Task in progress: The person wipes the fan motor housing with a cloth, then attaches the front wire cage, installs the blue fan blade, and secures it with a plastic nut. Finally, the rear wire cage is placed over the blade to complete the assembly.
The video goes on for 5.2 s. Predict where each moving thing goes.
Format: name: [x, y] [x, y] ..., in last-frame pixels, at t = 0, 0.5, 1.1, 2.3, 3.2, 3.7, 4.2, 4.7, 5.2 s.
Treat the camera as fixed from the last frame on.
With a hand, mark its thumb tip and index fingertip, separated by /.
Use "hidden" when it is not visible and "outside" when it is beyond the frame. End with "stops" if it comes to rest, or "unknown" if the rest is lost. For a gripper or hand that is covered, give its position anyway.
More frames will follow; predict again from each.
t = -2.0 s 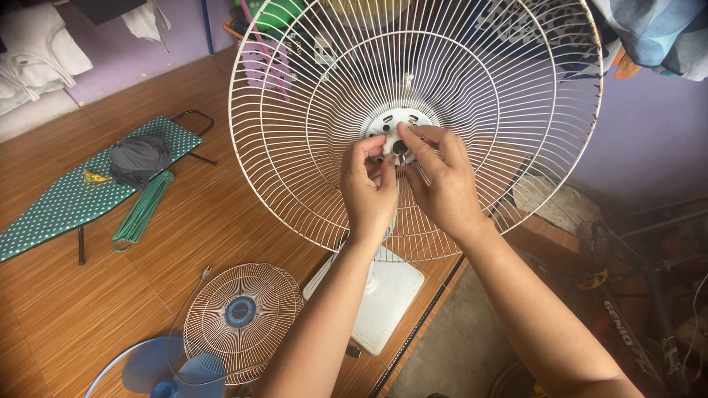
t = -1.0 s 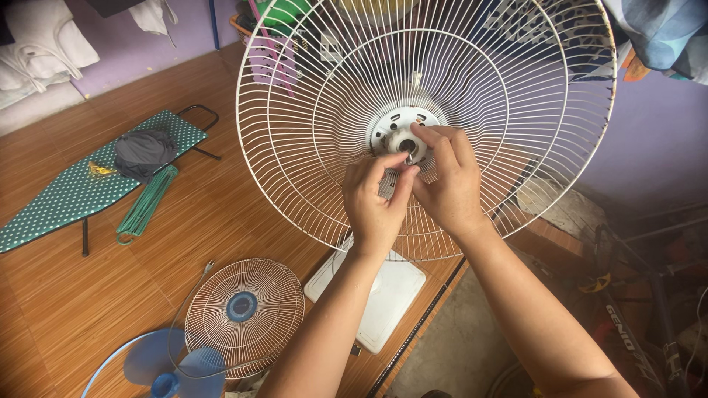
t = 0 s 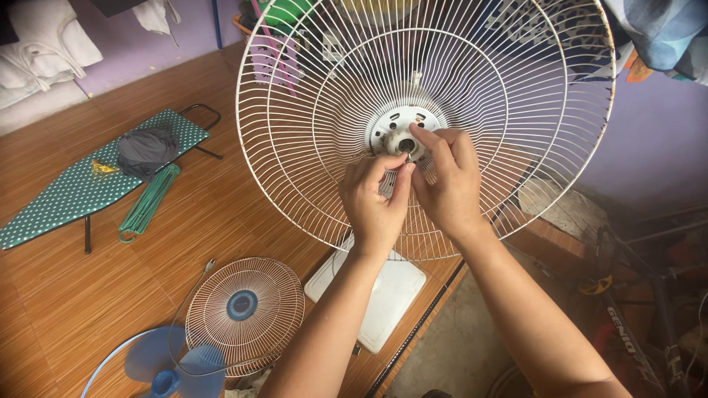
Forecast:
white plastic lock nut: [405, 144] [401, 144] [406, 144] [400, 138] [403, 146] [406, 152] [408, 179] [409, 175] [416, 157]
left hand: [412, 164]/[405, 160] [412, 164]/[405, 160] [413, 163]/[406, 160] [409, 159]/[409, 150] [407, 164]/[405, 154] [393, 166]/[384, 150] [398, 195]/[395, 176] [405, 193]/[403, 175] [394, 190]/[388, 156]
right hand: [411, 165]/[416, 124] [422, 164]/[398, 126] [405, 166]/[419, 128] [416, 160]/[395, 121] [405, 167]/[404, 127] [417, 177]/[406, 135] [414, 208]/[437, 148] [418, 181]/[425, 159] [404, 169]/[420, 127]

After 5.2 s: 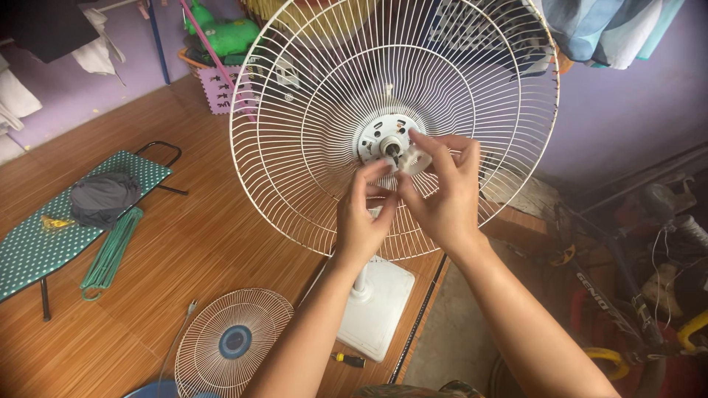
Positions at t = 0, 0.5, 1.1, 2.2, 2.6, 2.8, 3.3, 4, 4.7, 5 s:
white plastic lock nut: [414, 160] [396, 149] [393, 147] [395, 147] [394, 147] [393, 148] [391, 146] [394, 147] [384, 144] [385, 147]
left hand: [392, 194]/[383, 164] [388, 168]/[380, 143] [375, 172]/[363, 150] [386, 158]/[381, 144] [386, 155]/[384, 139] [387, 157]/[384, 134] [386, 165]/[380, 131] [291, 180]/[233, 177] [275, 198]/[255, 171] [273, 198]/[250, 171]
right hand: [403, 173]/[415, 132] [390, 165]/[407, 130] [385, 165]/[400, 131] [390, 167]/[404, 130] [391, 167]/[407, 131] [393, 172]/[411, 137] [395, 168]/[407, 134] [370, 161]/[412, 133] [390, 164]/[372, 142] [391, 159]/[375, 140]

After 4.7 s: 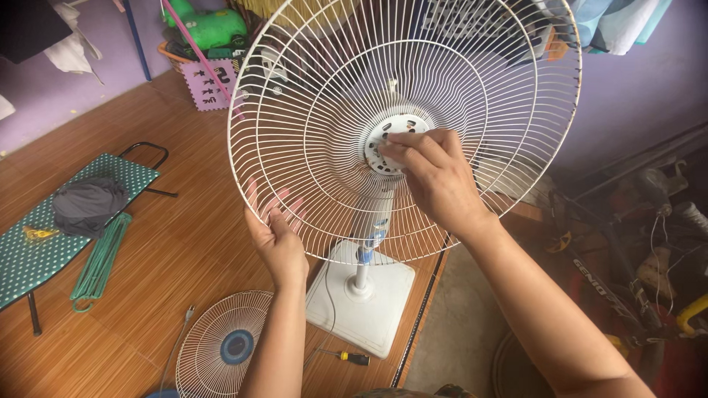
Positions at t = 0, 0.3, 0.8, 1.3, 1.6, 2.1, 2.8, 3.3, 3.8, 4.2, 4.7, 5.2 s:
right hand: [402, 170]/[383, 149] [402, 165]/[386, 146] [398, 175]/[404, 134] [390, 169]/[398, 127] [391, 167]/[402, 126] [388, 169]/[409, 118] [380, 160]/[404, 121] [376, 157]/[415, 125] [385, 166]/[400, 124] [369, 172]/[413, 123] [377, 177]/[416, 120] [383, 184]/[408, 123]

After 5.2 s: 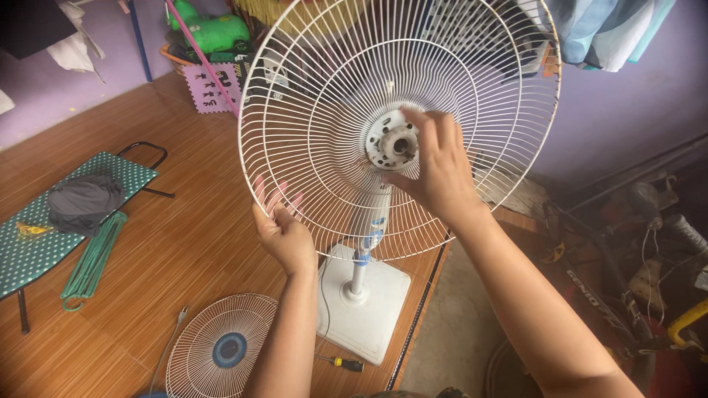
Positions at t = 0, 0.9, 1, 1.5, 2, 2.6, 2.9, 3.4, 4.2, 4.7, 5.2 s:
right hand: [388, 182]/[414, 122] [385, 178]/[414, 116] [389, 178]/[394, 129] [388, 181]/[421, 173] [393, 164]/[415, 127] [394, 173]/[421, 171] [394, 181]/[413, 134] [413, 174]/[437, 127] [398, 214]/[394, 188] [400, 174]/[415, 170] [384, 165]/[422, 132]

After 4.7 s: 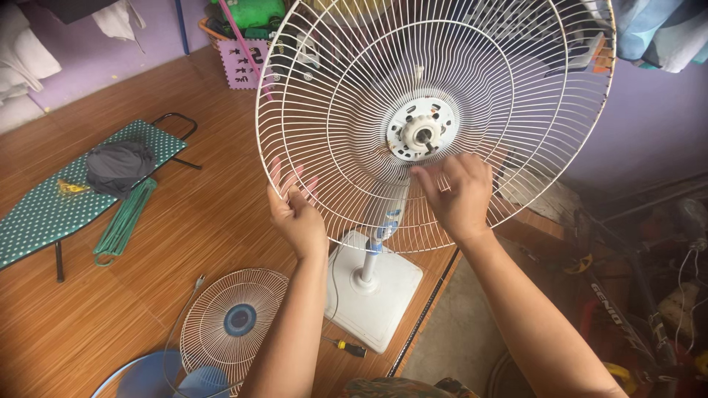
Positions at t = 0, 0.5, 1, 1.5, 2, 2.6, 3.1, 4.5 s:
right hand: [414, 166]/[431, 164] [399, 155]/[442, 125] [398, 154]/[438, 123] [394, 145]/[438, 120] [396, 150]/[437, 119] [398, 154]/[439, 117] [395, 154]/[437, 118] [404, 160]/[429, 114]

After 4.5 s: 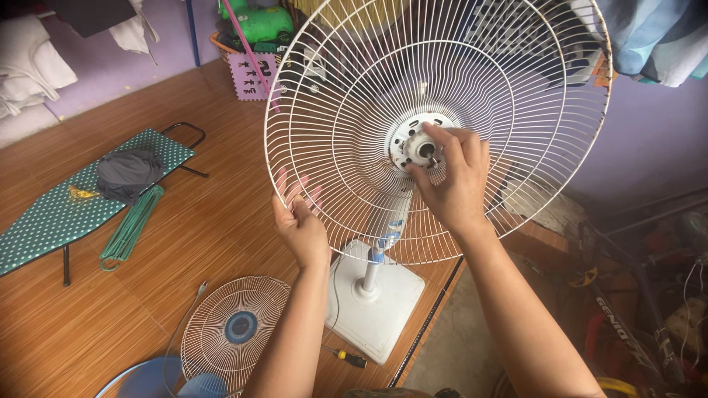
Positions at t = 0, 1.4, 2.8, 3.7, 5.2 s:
left hand: [299, 200]/[283, 171] [297, 201]/[282, 172] [322, 224]/[318, 212] [364, 215]/[298, 224] [252, 392]/[226, 379]
right hand: [407, 168]/[431, 124] [403, 166]/[438, 126] [403, 168]/[434, 132] [428, 185]/[446, 161] [314, 380]/[307, 364]

